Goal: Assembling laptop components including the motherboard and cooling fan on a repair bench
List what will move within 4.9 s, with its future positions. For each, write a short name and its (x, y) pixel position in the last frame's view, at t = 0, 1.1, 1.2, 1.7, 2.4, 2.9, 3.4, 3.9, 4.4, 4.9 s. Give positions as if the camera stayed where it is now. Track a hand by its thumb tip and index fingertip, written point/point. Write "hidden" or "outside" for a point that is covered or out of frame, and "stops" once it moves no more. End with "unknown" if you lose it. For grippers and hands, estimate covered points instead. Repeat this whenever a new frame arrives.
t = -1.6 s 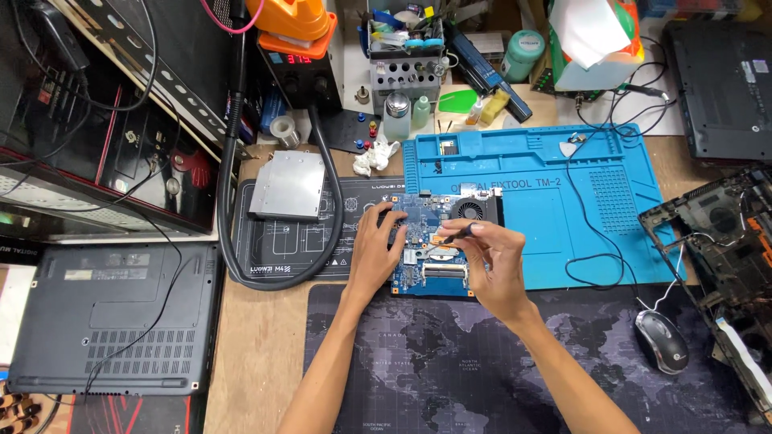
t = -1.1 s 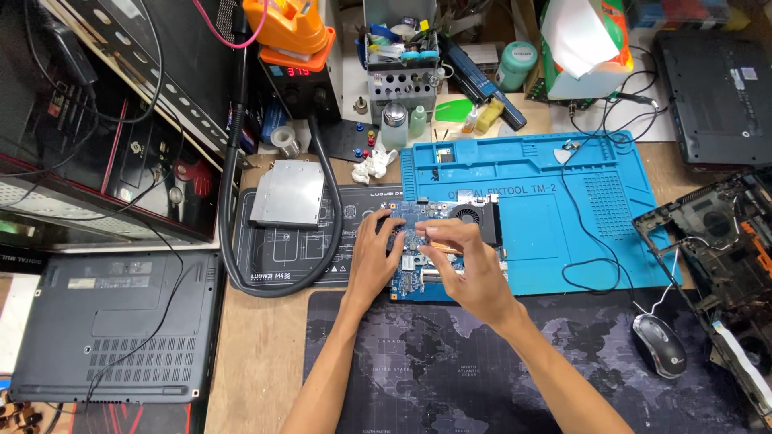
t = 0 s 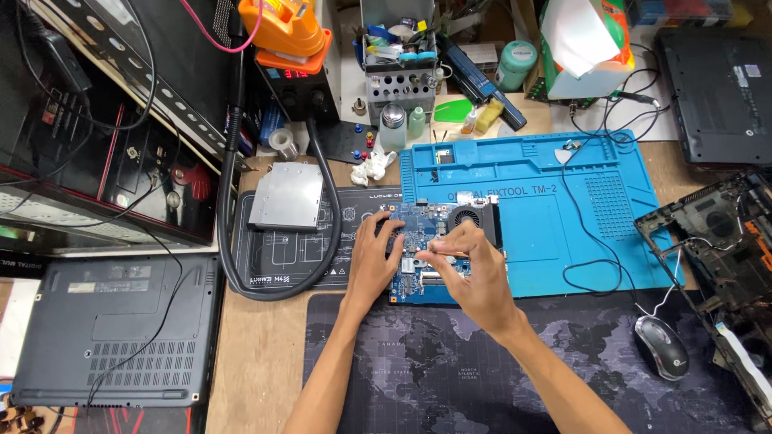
small black screwdriver: (431, 246) (441, 242) (442, 243) (439, 238) (516, 247) (501, 242) (490, 246) (490, 242) (485, 241) (478, 199)
right hand: (426, 258)/(440, 249) (432, 251)/(452, 242) (435, 251)/(451, 245) (435, 252)/(445, 228) (515, 253)/(546, 240) (497, 250)/(520, 235) (480, 248)/(507, 242) (488, 249)/(499, 246) (486, 248)/(498, 243) (473, 205)/(494, 184)

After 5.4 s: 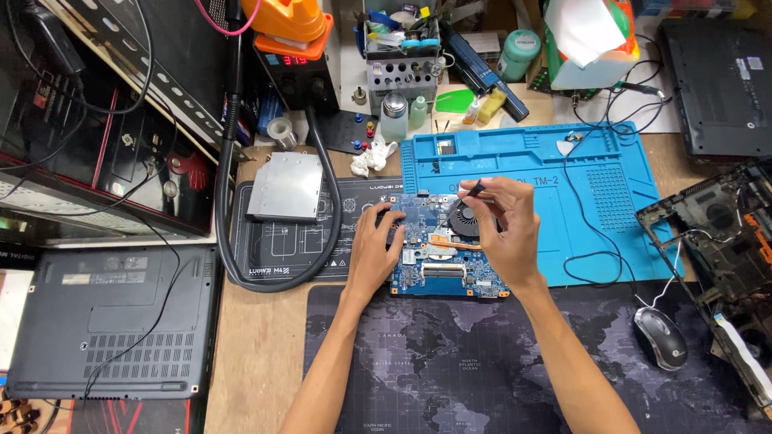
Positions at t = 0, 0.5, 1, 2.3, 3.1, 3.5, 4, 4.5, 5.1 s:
small black screwdriver: (470, 193) (461, 190) (458, 192) (453, 192) (458, 196) (460, 196) (455, 179) (388, 99) (383, 94)
right hand: (470, 199)/(484, 180) (455, 200)/(468, 184) (457, 198)/(466, 188) (451, 204)/(461, 195) (463, 205)/(473, 199) (453, 207)/(468, 188) (454, 185)/(463, 166) (397, 105)/(404, 100) (386, 103)/(387, 106)

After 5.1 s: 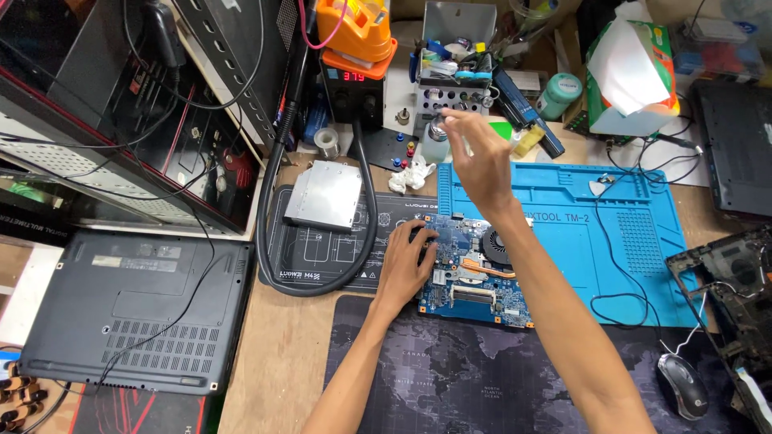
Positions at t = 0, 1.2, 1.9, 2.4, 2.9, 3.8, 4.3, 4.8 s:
blue motherboard with cooling fan: (475, 270) (475, 270) (472, 278) (492, 259) (494, 263) (484, 255) stops
left hand: (434, 244)/(436, 238) (434, 245)/(438, 238) (429, 254)/(411, 218) (452, 318)/(463, 290) (518, 267)/(523, 219) (507, 244)/(515, 213) (509, 244)/(515, 216) (514, 247)/(521, 219)
right hand: (442, 126)/(444, 129) (544, 261)/(543, 250) (522, 264)/(530, 237) (520, 237)/(529, 216) (516, 243)/(527, 216) (502, 255)/(510, 234) (500, 258)/(510, 235) (507, 261)/(510, 242)

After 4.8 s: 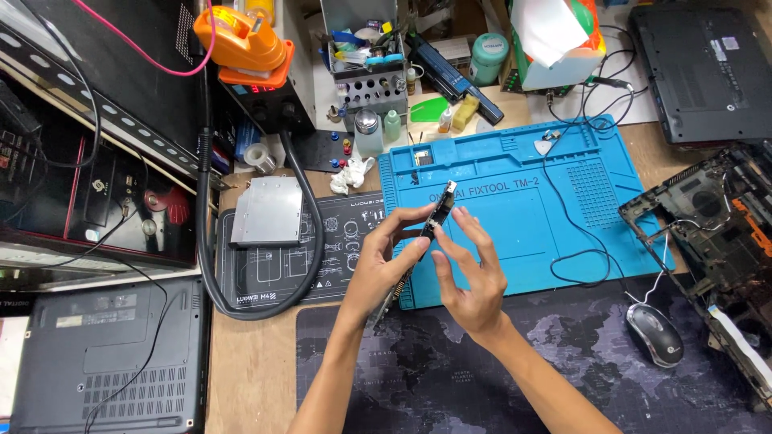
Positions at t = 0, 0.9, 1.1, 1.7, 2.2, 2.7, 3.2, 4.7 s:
blue motherboard with cooling fan: (415, 251) (420, 256) (421, 256) (430, 263) (430, 261) (428, 262) (425, 259) (530, 259)
left hand: (430, 239)/(434, 208) (435, 241)/(440, 211) (439, 244)/(443, 212) (450, 251)/(455, 218) (448, 249)/(453, 216) (449, 250)/(457, 220) (444, 247)/(450, 214) (460, 234)/(453, 261)
right hand: (436, 251)/(433, 232) (449, 244)/(446, 230) (449, 244)/(446, 231) (465, 232)/(462, 226) (460, 228)/(459, 227) (460, 229)/(458, 231) (452, 233)/(460, 223) (525, 309)/(549, 350)

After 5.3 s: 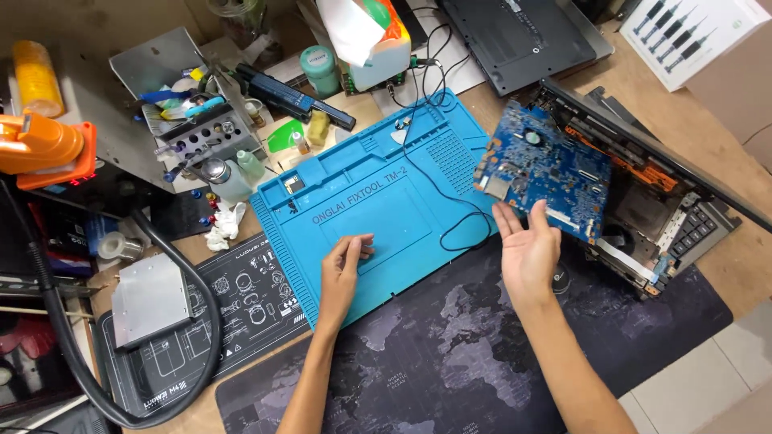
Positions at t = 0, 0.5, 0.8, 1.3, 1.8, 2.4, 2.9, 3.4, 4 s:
small black laptop with red trim: (519, 30) (519, 30) (519, 30) (519, 30) (503, 30) (496, 29) (497, 27) (504, 12) (439, 10)
right hand: (543, 201)/(538, 219) (553, 211)/(533, 211) (539, 204)/(520, 189) (514, 79)/(497, 103) (476, 82)/(463, 98) (479, 83)/(477, 84) (485, 56)/(481, 62) (482, 21)/(491, 20) (455, 48)/(454, 52)

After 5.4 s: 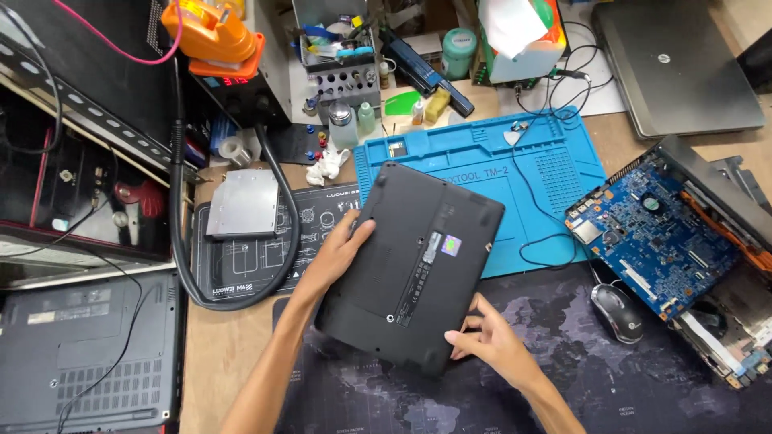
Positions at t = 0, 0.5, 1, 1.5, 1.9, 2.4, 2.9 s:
silver optical drive: (244, 204) (244, 204) (244, 204) (244, 204) (248, 209) (342, 230) (517, 241)
left hand: (371, 222)/(379, 223) (424, 204)/(415, 193) (426, 223)/(425, 192) (287, 210)/(243, 192) (278, 223)/(219, 214) (355, 278)/(317, 239) (452, 268)/(443, 229)
right hand: (447, 335)/(451, 315) (419, 338)/(408, 339) (419, 326)/(404, 327) (402, 334)/(399, 324) (384, 306)/(377, 300) (385, 285)/(370, 269) (546, 252)/(523, 245)

